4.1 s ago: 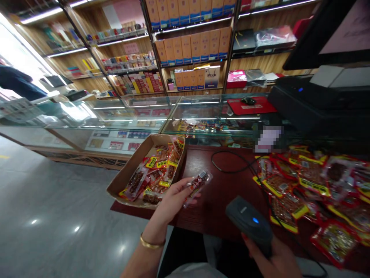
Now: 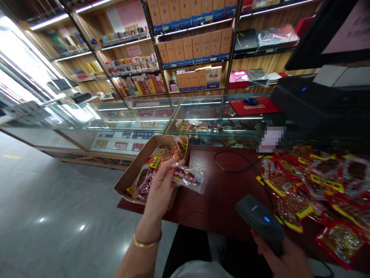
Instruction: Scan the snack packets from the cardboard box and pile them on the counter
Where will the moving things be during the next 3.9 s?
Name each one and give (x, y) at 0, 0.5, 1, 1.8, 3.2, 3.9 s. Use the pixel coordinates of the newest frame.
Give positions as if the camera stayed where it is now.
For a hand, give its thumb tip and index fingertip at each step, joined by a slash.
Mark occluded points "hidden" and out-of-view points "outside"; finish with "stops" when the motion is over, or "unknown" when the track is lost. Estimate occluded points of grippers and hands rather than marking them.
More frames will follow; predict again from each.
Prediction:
handheld barcode scanner: (260, 219) (257, 219) (254, 214) (290, 231) (307, 244) (330, 257)
small clear snack packet: (187, 178) (210, 189) (216, 190) (242, 193) (257, 204) (312, 189)
left hand: (171, 168)/(173, 159) (207, 189)/(204, 182) (211, 189)/(209, 184) (238, 192)/(235, 185) (249, 201)/(248, 194) (303, 197)/(322, 202)
right hand: (254, 235)/(255, 236) (255, 234)/(253, 235) (252, 224)/(252, 231) (290, 244)/(285, 249) (304, 255)/(296, 264) (324, 272)/(313, 273)

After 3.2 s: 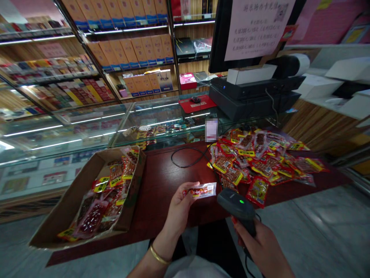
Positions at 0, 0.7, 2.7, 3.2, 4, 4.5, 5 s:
handheld barcode scanner: (236, 207) (252, 209) hidden (211, 209) (210, 217) (202, 232) (207, 232)
small clear snack packet: (203, 191) (236, 163) (240, 175) stops
yellow-ended spicy strip packet: hidden hidden (95, 201) (164, 205) (160, 222) stops
left hand: (194, 191)/(194, 186) (232, 172)/(242, 171) (84, 199)/(95, 194) (157, 203)/(155, 196) (160, 223)/(167, 215) (162, 222)/(172, 203) (166, 219)/(171, 203)
right hand: (233, 218)/(234, 226) (248, 222)/(246, 226) unknown

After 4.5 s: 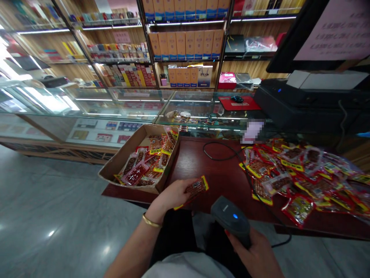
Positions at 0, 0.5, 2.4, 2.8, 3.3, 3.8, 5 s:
handheld barcode scanner: (231, 218) (236, 220) hidden (238, 196) (235, 199) (235, 198) hidden
yellow-ended spicy strip packet: (193, 192) (193, 191) (276, 151) stops
red-edged snack packet: hidden hidden (139, 155) (194, 176) (193, 171) (195, 171) (212, 176)
left hand: (194, 195)/(205, 183) (197, 194)/(202, 183) (136, 165)/(136, 163) (200, 161)/(207, 168) (198, 164)/(199, 162) (198, 163)/(200, 160) (219, 171)/(221, 169)
right hand: (229, 231)/(228, 228) (234, 234)/(236, 241) unknown

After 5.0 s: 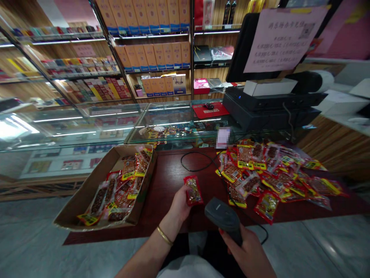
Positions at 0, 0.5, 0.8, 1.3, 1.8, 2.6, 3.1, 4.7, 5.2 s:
handheld barcode scanner: hidden (241, 219) (224, 212) (209, 212) (210, 212) (213, 211) (216, 211) hidden hidden
red-edged snack packet: (193, 190) (252, 158) stops
red snack packet with yellow label: hidden hidden hidden (113, 181) (138, 175) (177, 186) (187, 187) hidden hidden
left hand: (196, 186)/(197, 185) (235, 160)/(234, 154) (142, 173)/(142, 161) (124, 194)/(127, 182) (132, 180)/(136, 178) (178, 189)/(177, 185) (188, 192)/(187, 185) (130, 174)/(133, 170) (135, 165)/(133, 162)

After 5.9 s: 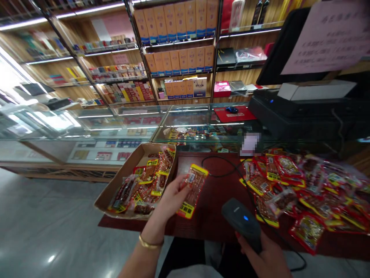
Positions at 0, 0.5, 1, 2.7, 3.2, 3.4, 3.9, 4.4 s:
handheld barcode scanner: (241, 219) (240, 224) (240, 225) (257, 224) (249, 223) (246, 222) (238, 221) (232, 236)
yellow-ended spicy strip packet: (193, 190) (206, 203) (204, 204) (304, 170) stops
yellow-ended spicy strip packet: hidden hidden hidden (153, 169) (149, 173) (148, 173) (184, 185) (196, 196)
left hand: (189, 185)/(192, 175) (203, 206)/(213, 199) (201, 205)/(210, 198) (200, 170)/(204, 162) (159, 162)/(158, 158) (159, 163)/(157, 159) (184, 180)/(187, 172) (201, 192)/(203, 189)
right hand: (241, 235)/(240, 233) (240, 238)/(237, 232) (241, 238)/(238, 234) (254, 242)/(254, 244) unknown

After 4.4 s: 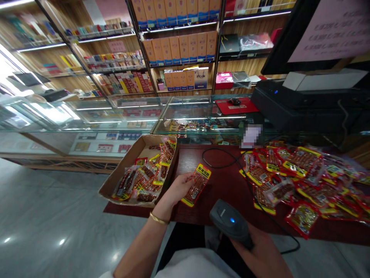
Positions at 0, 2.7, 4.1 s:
handheld barcode scanner: (230, 222) (239, 211) (225, 222)
yellow-ended spicy strip packet: (196, 185) (284, 159) (284, 159)
clear packet of brown snack: (126, 182) (156, 167) (196, 187)
left hand: (201, 182)/(203, 179) (155, 163)/(154, 157) (200, 176)/(201, 173)
right hand: (234, 236)/(226, 221) (238, 223)/(237, 221) (229, 238)/(220, 220)

